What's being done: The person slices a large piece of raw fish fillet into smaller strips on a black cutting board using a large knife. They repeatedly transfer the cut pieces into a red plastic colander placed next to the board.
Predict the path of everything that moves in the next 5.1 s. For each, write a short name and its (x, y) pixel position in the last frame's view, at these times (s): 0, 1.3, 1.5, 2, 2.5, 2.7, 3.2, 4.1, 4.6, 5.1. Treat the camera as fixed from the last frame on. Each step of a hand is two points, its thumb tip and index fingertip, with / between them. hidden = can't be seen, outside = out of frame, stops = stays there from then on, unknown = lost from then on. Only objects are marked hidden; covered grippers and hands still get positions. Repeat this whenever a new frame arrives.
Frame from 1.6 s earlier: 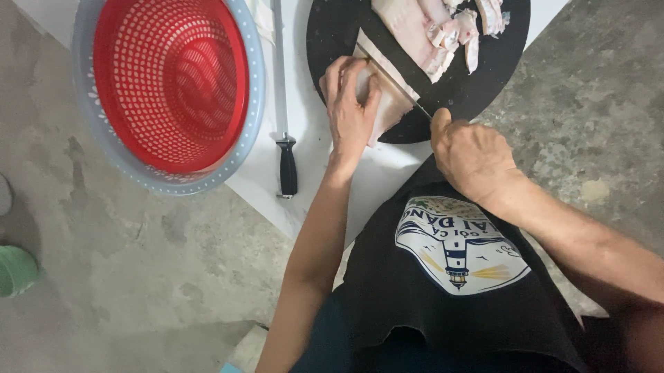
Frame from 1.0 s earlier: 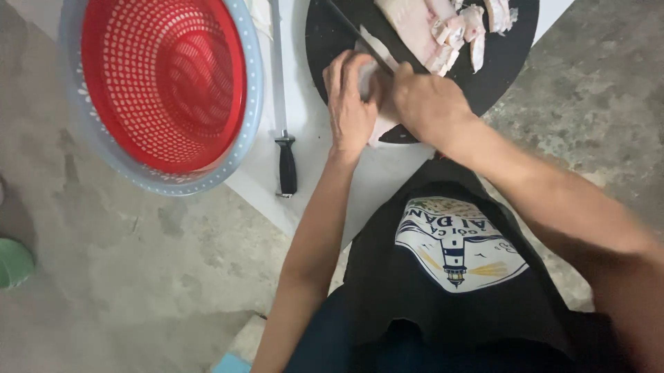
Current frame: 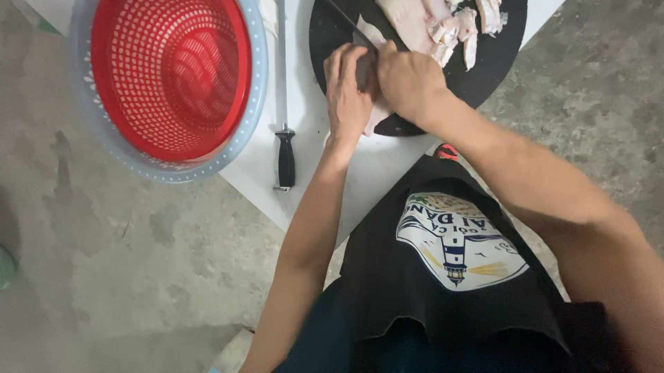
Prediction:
large knife: (363, 35) (392, 58) (369, 47) (377, 61) (384, 58) (400, 71) (402, 98) (386, 78) (392, 61) (391, 98)
raw fish fillet piece: (373, 78) (383, 85) (374, 80) (378, 81) (374, 93) (374, 82) (376, 88) (373, 78) (366, 81) (363, 85)
left hand: (372, 75)/(364, 53) (373, 74)/(363, 54) (372, 74)/(363, 52) (367, 70)/(358, 54) (366, 73)/(356, 58) (361, 83)/(349, 66) (368, 82)/(357, 66) (361, 78)/(354, 62) (358, 82)/(349, 65) (356, 86)/(346, 71)
right hand: (395, 77)/(398, 62) (418, 104)/(422, 95) (403, 92)/(406, 78) (417, 116)/(417, 93) (426, 91)/(429, 80) (443, 121)/(449, 115) (442, 133)/(447, 131) (419, 117)/(426, 111) (430, 103)/(437, 98) (431, 129)/(439, 132)

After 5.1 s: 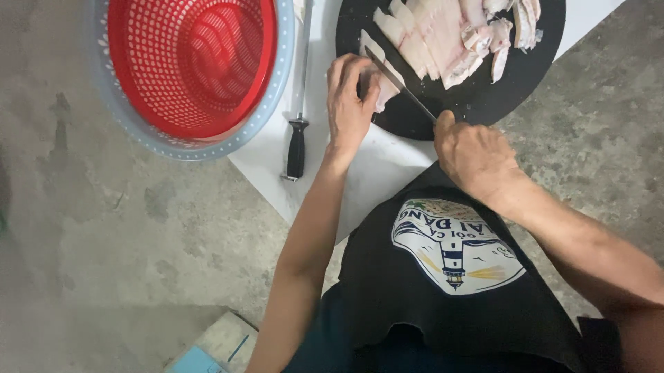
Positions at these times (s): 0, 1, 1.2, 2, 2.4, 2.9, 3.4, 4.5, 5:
large knife: (410, 95) (397, 79) (403, 87) (404, 101) (392, 91) (402, 103) (570, 126) (537, 120) (567, 123)
raw fish fillet piece: (382, 79) (380, 71) (378, 72) (372, 78) (370, 82) (352, 84) hidden hidden hidden
bunch of sliced fish strips: (431, 36) (431, 36) (431, 36) (431, 36) (431, 36) (431, 36) (439, 41) (429, 60) outside
left hand: (375, 80)/(367, 62) (373, 78)/(366, 59) (370, 75)/(363, 63) (371, 95)/(368, 78) (370, 98)/(366, 79) (358, 93)/(357, 70) (390, 47)/outside (382, 60)/(421, 36) outside
right hand: (447, 132)/(455, 136) (429, 120)/(433, 111) (441, 124)/(446, 124) (440, 140)/(444, 134) (426, 129)/(427, 117) (438, 143)/(441, 140) (558, 179)/(569, 195) (533, 173)/(545, 180) (555, 177)/(561, 186)

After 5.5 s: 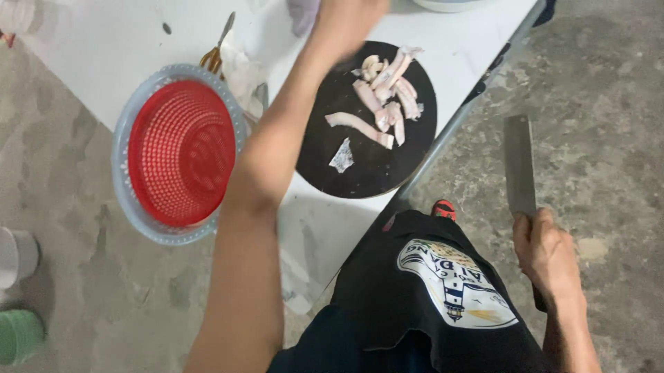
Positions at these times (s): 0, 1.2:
large knife: (521, 174) (470, 137)
long raw fish strip: (360, 124) (324, 124)
left hand: (377, 1)/outside (326, 127)/(319, 119)
right hand: (523, 217)/(534, 226) (481, 183)/(493, 182)

